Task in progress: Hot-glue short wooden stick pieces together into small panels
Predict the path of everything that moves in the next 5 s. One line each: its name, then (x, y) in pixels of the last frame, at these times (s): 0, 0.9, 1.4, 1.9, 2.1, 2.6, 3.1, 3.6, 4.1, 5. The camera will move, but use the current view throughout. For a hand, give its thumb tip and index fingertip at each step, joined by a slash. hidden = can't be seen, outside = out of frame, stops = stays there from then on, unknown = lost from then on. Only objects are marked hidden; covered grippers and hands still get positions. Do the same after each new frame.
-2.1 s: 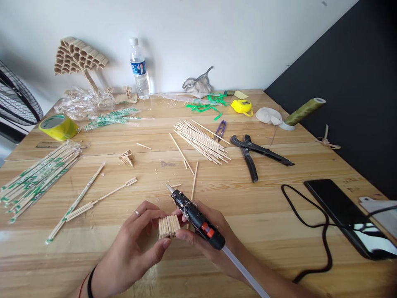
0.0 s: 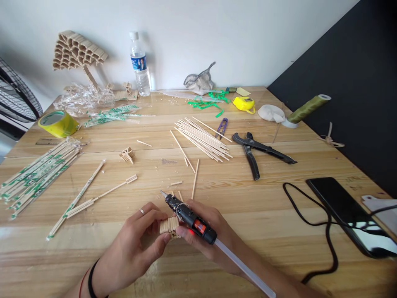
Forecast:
black hot glue gun: (191, 219) (189, 222) (188, 222) (187, 224) stops

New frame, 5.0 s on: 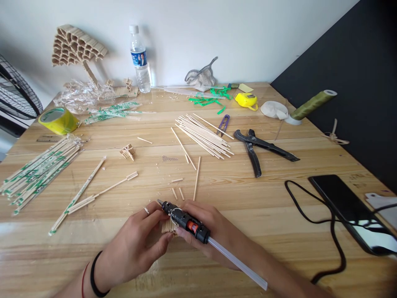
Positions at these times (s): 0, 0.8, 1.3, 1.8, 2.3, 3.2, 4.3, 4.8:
black hot glue gun: (185, 222) (196, 219) (193, 219) (194, 219) (206, 210) (204, 227) (203, 221) (203, 221)
small glued wooden stick panel assembly: (169, 226) (169, 220) (168, 218) (168, 219) (167, 215) (170, 227) stops
left hand: (169, 231)/(171, 232) (168, 226)/(171, 216) (165, 223)/(170, 212) (165, 225)/(170, 214) (163, 222)/(167, 211) (169, 233)/(174, 221) (171, 229)/(174, 216) (173, 234)/(174, 218)
right hand: (178, 231)/(177, 228) (180, 228)/(186, 226) (179, 226)/(183, 223) (180, 225)/(185, 225) (179, 224)/(178, 200) (177, 241)/(179, 222) (178, 233)/(180, 218) (179, 232)/(179, 215)

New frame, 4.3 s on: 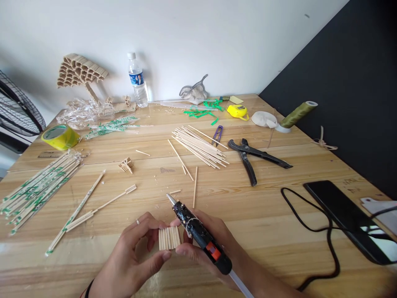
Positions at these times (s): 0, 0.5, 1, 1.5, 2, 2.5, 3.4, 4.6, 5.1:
black hot glue gun: (201, 235) (201, 235) (200, 233) (196, 230) (194, 230) (191, 231) (187, 235) stops
small glued wooden stick panel assembly: (169, 238) (170, 239) (171, 240) (171, 242) (172, 242) (171, 242) (171, 247) stops
left hand: (169, 244)/(172, 231) (171, 250)/(172, 232) (169, 249)/(173, 232) (171, 247)/(174, 240) (172, 245)/(174, 242) (173, 247)/(177, 242) (173, 252)/(173, 253) stops
right hand: (176, 249)/(178, 233) (177, 247)/(177, 230) (178, 242)/(177, 228) (178, 240)/(178, 234) (177, 239)/(178, 235) (177, 238)/(180, 240) (175, 245)/(178, 242) stops

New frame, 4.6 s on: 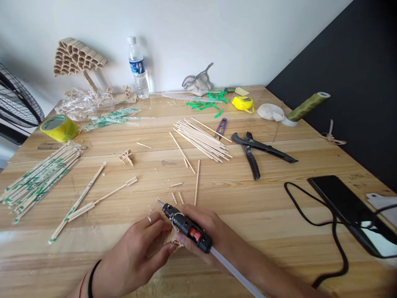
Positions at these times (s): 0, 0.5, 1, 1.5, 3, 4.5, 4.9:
single long wooden stick: (197, 183) (197, 183) (197, 183) (197, 183) (197, 183) (189, 184) (189, 180)

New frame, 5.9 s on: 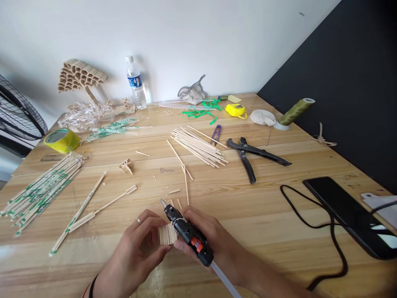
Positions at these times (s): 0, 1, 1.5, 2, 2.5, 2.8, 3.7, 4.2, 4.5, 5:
black hot glue gun: (189, 234) (187, 236) (186, 236) (186, 237) (184, 238) (184, 239) (183, 238) (190, 232) (193, 231) (199, 234)
small glued wooden stick panel assembly: (168, 234) (168, 238) (168, 240) (168, 241) (168, 243) (168, 243) (167, 243) (169, 235) stops
left hand: (168, 241)/(170, 230) (171, 245)/(171, 236) (172, 246)/(172, 240) (172, 246)/(169, 243) (171, 247)/(167, 247) (171, 247)/(168, 248) (169, 248)/(167, 250) (170, 241)/(171, 236) (170, 238)/(170, 230) (169, 241)/(170, 230)
right hand: (174, 241)/(183, 239) (176, 243)/(180, 243) (177, 245)/(176, 241) (177, 245)/(178, 242) (176, 248)/(172, 241) (176, 249)/(174, 242) (175, 248)/(178, 245) (177, 241)/(185, 236) (177, 240)/(183, 231) (177, 243)/(177, 226)

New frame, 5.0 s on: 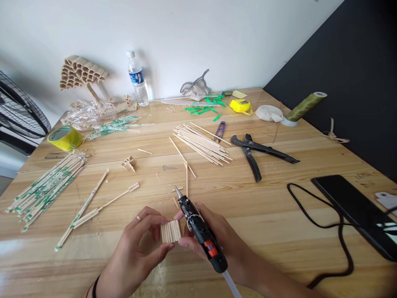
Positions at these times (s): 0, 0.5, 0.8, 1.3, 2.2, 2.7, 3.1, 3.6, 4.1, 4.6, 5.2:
black hot glue gun: (202, 233) (202, 234) (201, 235) (203, 240) (205, 220) (205, 221) (205, 222) stops
small glued wooden stick panel assembly: (171, 232) (170, 234) (170, 234) (170, 235) (177, 240) stops
left hand: (171, 239)/(173, 228) (172, 241)/(174, 229) (173, 241)/(174, 229) (173, 241)/(176, 229) (170, 243)/(175, 235) (165, 234)/(175, 233) (164, 234)/(175, 234) (165, 235)/(174, 236) (165, 234)/(168, 240) (165, 233)/(164, 242) (165, 234)/(165, 243)
right hand: (180, 241)/(180, 224) (179, 242)/(180, 226) (177, 240)/(181, 230) (178, 240)/(187, 234) (181, 231)/(184, 223) (183, 228)/(184, 223) (183, 228)/(184, 225) (184, 228)/(186, 229) stops

